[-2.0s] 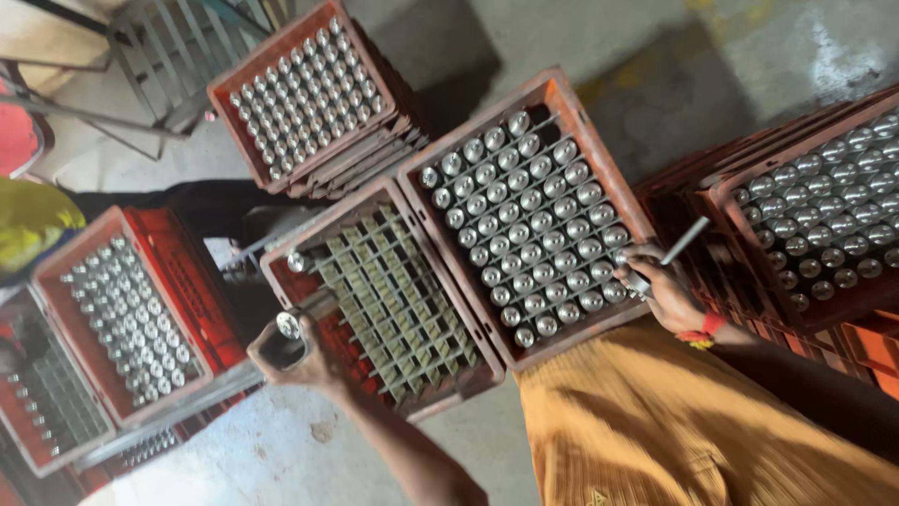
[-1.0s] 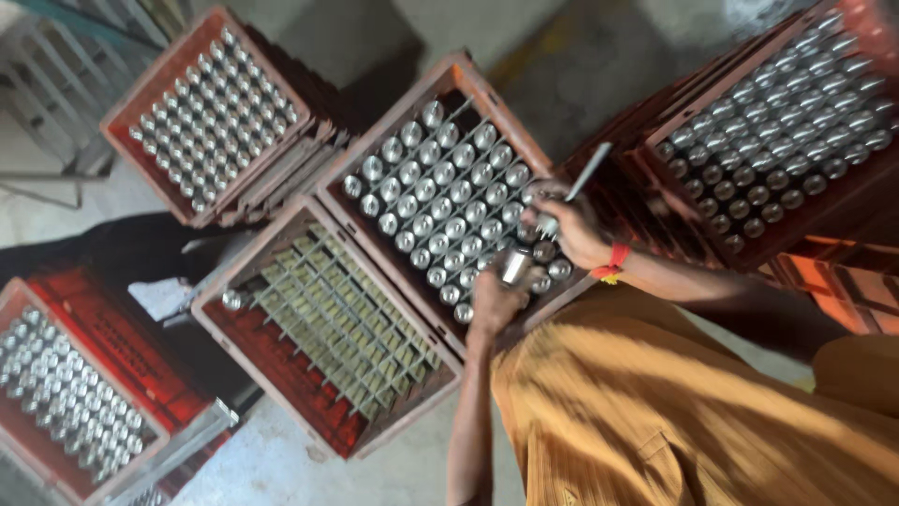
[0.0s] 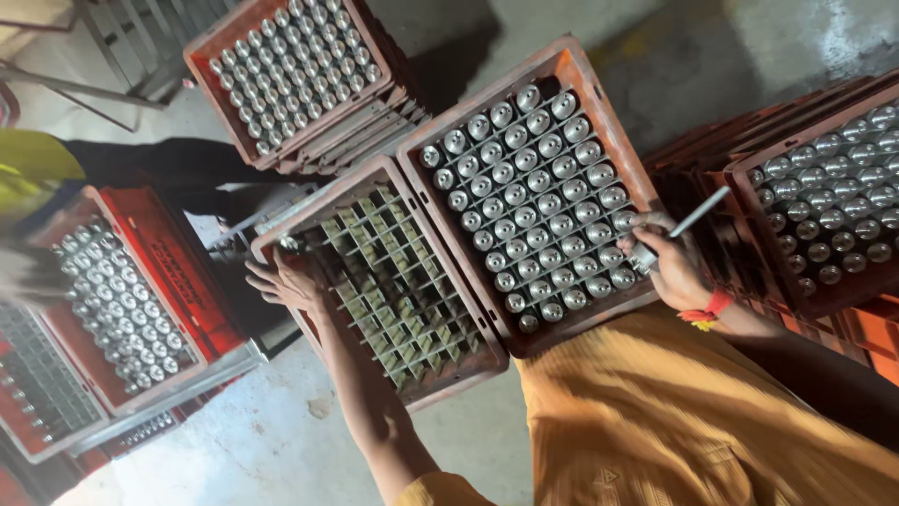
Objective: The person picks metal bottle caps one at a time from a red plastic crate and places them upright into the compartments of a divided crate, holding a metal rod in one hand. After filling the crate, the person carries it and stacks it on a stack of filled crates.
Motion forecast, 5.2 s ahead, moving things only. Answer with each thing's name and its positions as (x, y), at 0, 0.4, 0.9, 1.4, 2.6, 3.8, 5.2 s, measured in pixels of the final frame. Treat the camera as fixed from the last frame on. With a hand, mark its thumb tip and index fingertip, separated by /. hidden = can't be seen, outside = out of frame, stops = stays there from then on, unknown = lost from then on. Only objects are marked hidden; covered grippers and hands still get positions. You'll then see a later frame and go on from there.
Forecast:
metal rod tool: (681, 228) (674, 241) (612, 235) (669, 202) (613, 341) (675, 299) outside
metal bottle cap: (291, 245) (287, 297) (582, 276) (563, 249) (564, 80) hidden hidden
red divided crate of metal caps: (531, 200) (531, 200) (531, 200) (531, 200) (531, 200) (561, 230) outside
dark ring gauge: (397, 248) (281, 324) (571, 294) (540, 249) (454, 369) hidden hidden
left hand: (304, 233)/(261, 237) (302, 286)/(277, 289) (593, 298)/(585, 281) (587, 258)/(558, 229) (500, 393)/(429, 347) (504, 250)/(476, 242) (789, 235)/(721, 214)
right hand: (638, 232)/(637, 224) (633, 249)/(632, 241) (573, 246)/(567, 240) (622, 202)/(621, 192) (582, 351)/(583, 361) (643, 325)/(632, 318) outside

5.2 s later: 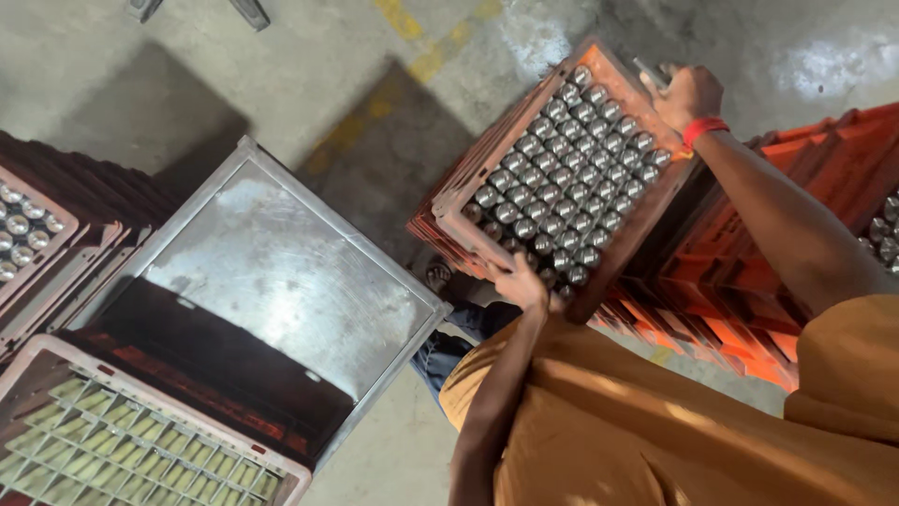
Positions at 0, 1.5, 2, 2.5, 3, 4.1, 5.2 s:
metal rod tool: (653, 76) (349, 340) (331, 338) (396, 248) (381, 253) (335, 495) outside
red crate with empty dividers: (148, 443) (141, 440) (206, 384) (289, 279) (276, 283) (243, 308) hidden
dark ring gauge: hidden outside outside (285, 399) (273, 403) outside hidden
left hand: (515, 240)/(467, 240) outside (234, 482)/(216, 480) (291, 369)/(258, 368) (276, 372)/(246, 366) outside outside
right hand: (606, 64)/(642, 44) (329, 370)/(339, 363) (323, 358)/(327, 313) (377, 257)/(399, 244) (354, 258)/(380, 247) outside/(340, 503) outside

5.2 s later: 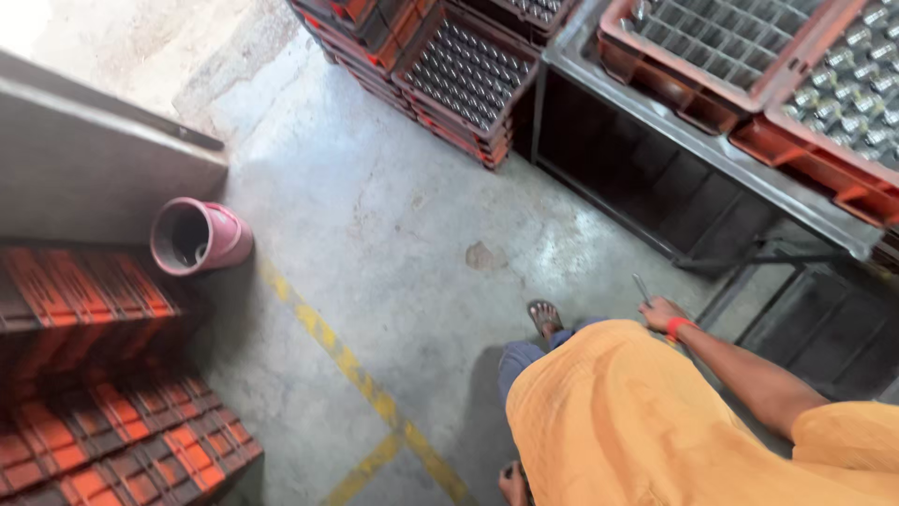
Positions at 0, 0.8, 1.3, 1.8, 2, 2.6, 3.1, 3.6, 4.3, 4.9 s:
metal rod tool: (643, 292) (531, 200) (531, 166) (518, 207) (513, 224) (498, 274) (504, 327) (553, 377) outside outside
red divided crate of metal caps: (466, 73) (466, 73) (466, 73) (454, 102) (453, 100) (480, 158) (404, 212) (483, 255) (698, 491) outside
dark ring gauge: hidden (382, 251) (399, 259) (387, 262) (398, 198) hidden hidden hidden hidden outside
left hand: (511, 432)/(511, 441) (396, 234)/(400, 240) (411, 251)/(413, 255) (398, 258)/(398, 260) (404, 198)/(404, 194) (478, 147)/(464, 153) (337, 178)/(338, 187) (422, 173)/(423, 176) (759, 372)/(749, 354) outside
right hand: (627, 298)/(637, 308) (511, 192)/(519, 214) (513, 151)/(523, 170) (510, 157)/(519, 166) (489, 173)/(495, 179) (480, 261)/(486, 266) (476, 327)/(483, 333) (523, 369)/(537, 372) outside outside

